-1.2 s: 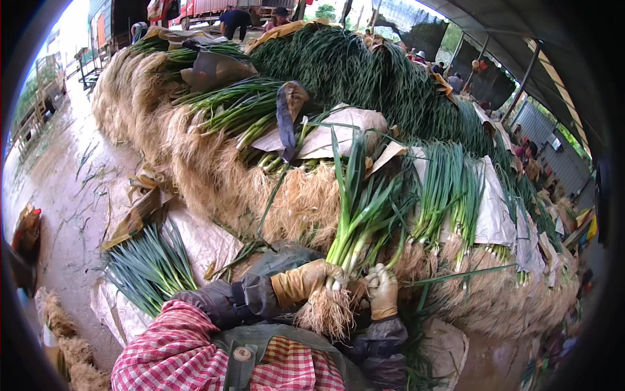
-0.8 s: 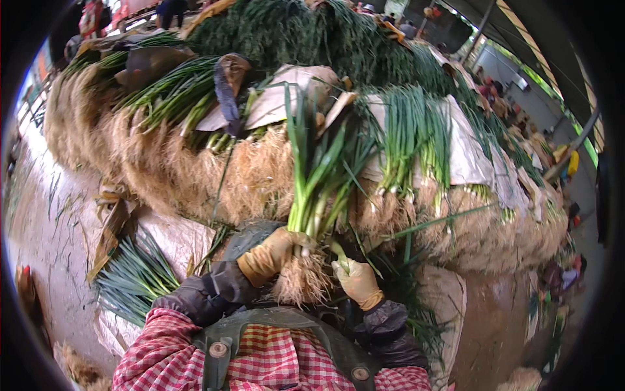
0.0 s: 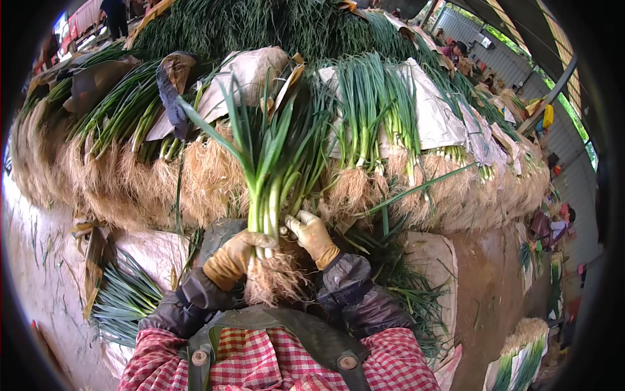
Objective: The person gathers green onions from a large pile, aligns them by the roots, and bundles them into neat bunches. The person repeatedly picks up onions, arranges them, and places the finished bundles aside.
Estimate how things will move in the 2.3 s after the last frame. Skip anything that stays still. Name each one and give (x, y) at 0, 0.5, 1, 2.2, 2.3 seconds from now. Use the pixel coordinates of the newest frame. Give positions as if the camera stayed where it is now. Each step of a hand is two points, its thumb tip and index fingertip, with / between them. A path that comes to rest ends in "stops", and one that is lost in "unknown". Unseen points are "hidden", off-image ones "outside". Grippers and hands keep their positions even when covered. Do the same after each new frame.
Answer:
left hand: (270, 242)/(278, 244) (270, 237)/(280, 235) (257, 239)/(271, 227) (268, 243)/(277, 244) (271, 244)/(279, 245)
right hand: (285, 218)/(285, 220) (325, 228)/(327, 221) (294, 258)/(294, 246) (340, 266)/(336, 263) (349, 254)/(348, 248)

